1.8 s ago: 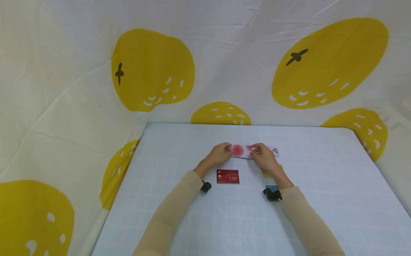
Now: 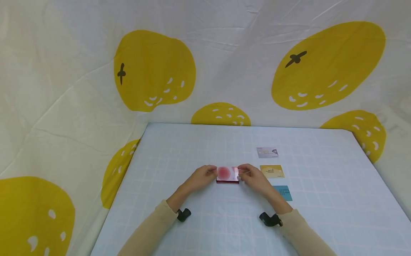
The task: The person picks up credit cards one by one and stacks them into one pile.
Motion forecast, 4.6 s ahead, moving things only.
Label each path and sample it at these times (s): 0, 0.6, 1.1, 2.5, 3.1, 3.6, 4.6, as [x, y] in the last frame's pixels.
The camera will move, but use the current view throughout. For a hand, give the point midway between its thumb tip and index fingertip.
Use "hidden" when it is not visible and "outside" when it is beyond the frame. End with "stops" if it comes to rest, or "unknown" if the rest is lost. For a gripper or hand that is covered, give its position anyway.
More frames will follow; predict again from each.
left hand: [216, 173] [217, 175] [217, 174] [226, 164] [251, 152] [260, 149] [259, 152]
right hand: [238, 172] [238, 175] [237, 175] [247, 167] [272, 154] [276, 149] [277, 151]

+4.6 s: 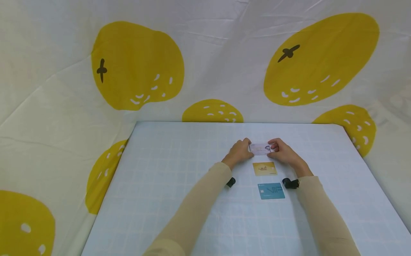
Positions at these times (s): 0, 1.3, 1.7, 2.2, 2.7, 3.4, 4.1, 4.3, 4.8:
pale lavender card: [260, 149] [258, 147] [252, 147] [237, 153] [224, 163] [220, 172] [219, 175] stops
left hand: [252, 150] [249, 145] [242, 144] [226, 151] [213, 161] [208, 171] [208, 174] stops
right hand: [270, 148] [268, 147] [263, 146] [249, 151] [237, 161] [231, 172] [230, 175] stops

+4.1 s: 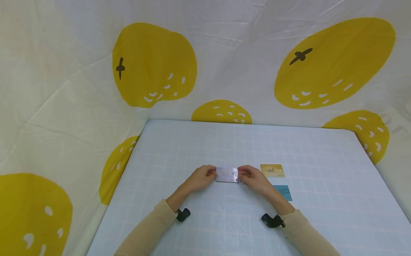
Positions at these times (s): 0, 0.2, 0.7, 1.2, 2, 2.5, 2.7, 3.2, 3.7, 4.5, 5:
left hand: [216, 173] [217, 173] [217, 173] [217, 172] [252, 167] [265, 170] stops
right hand: [238, 174] [238, 175] [238, 175] [240, 173] [264, 165] [280, 165] [280, 167] [281, 171] stops

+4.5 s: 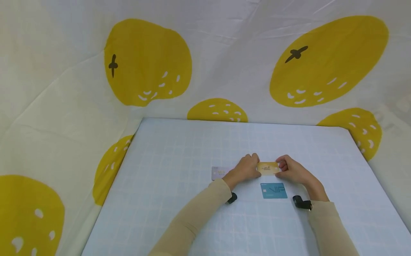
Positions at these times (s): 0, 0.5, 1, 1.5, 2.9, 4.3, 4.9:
gold card: [267, 169] [268, 169] [268, 169] [268, 168] [252, 164] [223, 173] [223, 174]
left hand: [260, 170] [260, 170] [259, 171] [260, 170] [243, 165] [213, 172] [214, 173]
right hand: [277, 169] [278, 169] [278, 169] [278, 168] [264, 161] [235, 170] [234, 171]

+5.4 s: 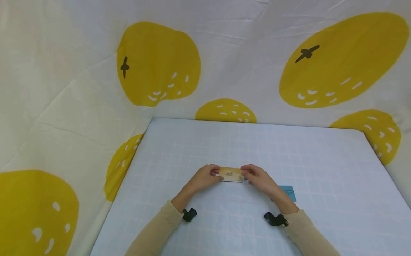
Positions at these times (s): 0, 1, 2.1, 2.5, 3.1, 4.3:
teal VIP card: [283, 193] [283, 193] [282, 193] [282, 193] [283, 192] [270, 175]
left hand: [222, 174] [254, 183] [274, 194] [274, 195] [274, 193] [263, 171]
right hand: [242, 172] [268, 174] [292, 195] [293, 195] [292, 191] [282, 169]

